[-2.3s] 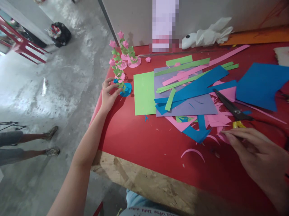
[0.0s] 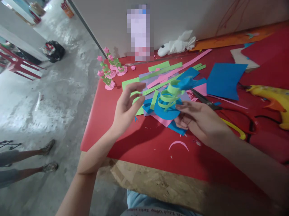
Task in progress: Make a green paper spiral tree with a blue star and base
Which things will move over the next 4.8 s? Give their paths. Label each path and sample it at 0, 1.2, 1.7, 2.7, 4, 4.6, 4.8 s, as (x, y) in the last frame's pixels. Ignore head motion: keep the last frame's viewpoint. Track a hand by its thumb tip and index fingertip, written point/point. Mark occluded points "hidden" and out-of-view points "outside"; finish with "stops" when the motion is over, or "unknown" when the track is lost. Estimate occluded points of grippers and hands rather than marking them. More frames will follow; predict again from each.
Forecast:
green paper spiral tree with blue star and base: (172, 98) (174, 103) (176, 106) (173, 108) (167, 102) stops
left hand: (147, 97)/(148, 91) (158, 104)/(158, 116) (158, 105)/(160, 118) (158, 108)/(158, 119) (156, 110)/(155, 111) stops
right hand: (171, 108)/(179, 110) (167, 115)/(179, 118) (165, 114)/(178, 120) (161, 115)/(173, 117) (172, 114)/(173, 111) (172, 114)/(175, 108) (173, 113)/(175, 109)

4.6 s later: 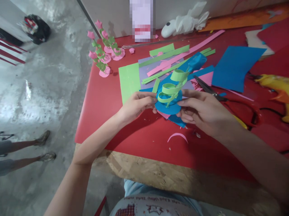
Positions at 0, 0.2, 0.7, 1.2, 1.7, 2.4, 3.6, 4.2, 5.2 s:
green paper spiral tree with blue star and base: (173, 90) (172, 90) (168, 98) (165, 100) (167, 95) (169, 90) (119, 60) stops
left hand: (157, 101)/(158, 104) (158, 101)/(159, 102) (165, 103)/(160, 108) (162, 102)/(153, 108) (157, 99)/(163, 91) (155, 88)/(156, 81) (117, 61)/(117, 60) (117, 60)/(117, 60) (119, 59)/(118, 62)
right hand: (176, 104)/(180, 98) (177, 104)/(180, 99) (169, 103)/(171, 101) (164, 100)/(165, 101) (173, 97)/(165, 92) (173, 94)/(166, 87) (193, 107)/(186, 99) (193, 106)/(185, 100) (192, 107)/(183, 103)

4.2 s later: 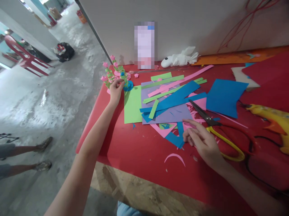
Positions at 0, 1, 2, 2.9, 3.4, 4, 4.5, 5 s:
long green paper strip: (172, 91) (172, 91) (172, 91) (172, 91) (172, 91) (172, 91) (161, 81) (214, 102)
left hand: (124, 82)/(124, 82) (125, 81)/(124, 83) (128, 96)/(130, 93) (128, 97)/(128, 93) (128, 96)/(129, 97) (148, 100)/(147, 96) (141, 88)/(141, 91) (171, 140)/(166, 142)
right hand: (187, 128)/(181, 121) (187, 129)/(179, 123) (186, 129)/(179, 124) (186, 128)/(179, 126) (186, 128)/(178, 126) (191, 126)/(184, 123) (188, 126)/(184, 124) (216, 87)/(201, 91)

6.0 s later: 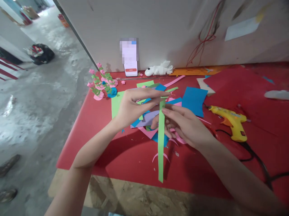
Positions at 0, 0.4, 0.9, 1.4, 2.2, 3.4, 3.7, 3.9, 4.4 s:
long green paper strip: (161, 135) (163, 139) (161, 133) (158, 137) (161, 135) (165, 136) (161, 137) (158, 130) (157, 131)
left hand: (161, 99)/(172, 96) (168, 108)/(174, 100) (169, 112)/(173, 103) (170, 113)/(171, 112) (171, 110)/(174, 107) (170, 113)/(178, 110) (174, 117)/(180, 111) (174, 111)/(177, 110) (175, 116)/(180, 110)
right hand: (157, 108)/(150, 113) (161, 107)/(150, 110) (175, 107)/(174, 105) (173, 110)/(170, 111) (174, 108)/(171, 112) (175, 108)/(177, 108) (174, 109)/(179, 107) (176, 111)/(183, 108) (177, 110)/(183, 113)

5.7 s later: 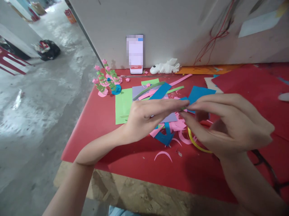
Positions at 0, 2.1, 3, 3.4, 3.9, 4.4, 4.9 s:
long green paper strip: (182, 110) (177, 115) (177, 115) (176, 115) (180, 114) (181, 116) (182, 113)
left hand: (176, 111)/(198, 108) (182, 118)/(189, 114) (187, 123)/(187, 115) (181, 117)/(186, 116) (174, 116)/(194, 109) (172, 115)/(200, 101) (172, 117)/(199, 97)
right hand: (180, 108)/(190, 109) (179, 116)/(189, 111) (183, 117)/(190, 116) (178, 116)/(187, 115) (180, 113)/(188, 111) unknown

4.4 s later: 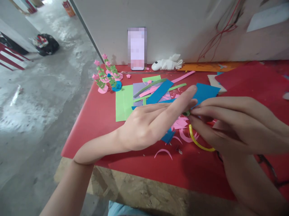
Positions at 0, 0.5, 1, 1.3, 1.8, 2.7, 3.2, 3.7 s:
long green paper strip: (186, 113) (186, 111) (187, 112) (185, 108) (183, 106) (193, 123) (190, 122) (183, 115)
left hand: (176, 113)/(208, 98) (175, 114)/(207, 93) (180, 114)/(210, 90) (177, 112)/(209, 75) unknown

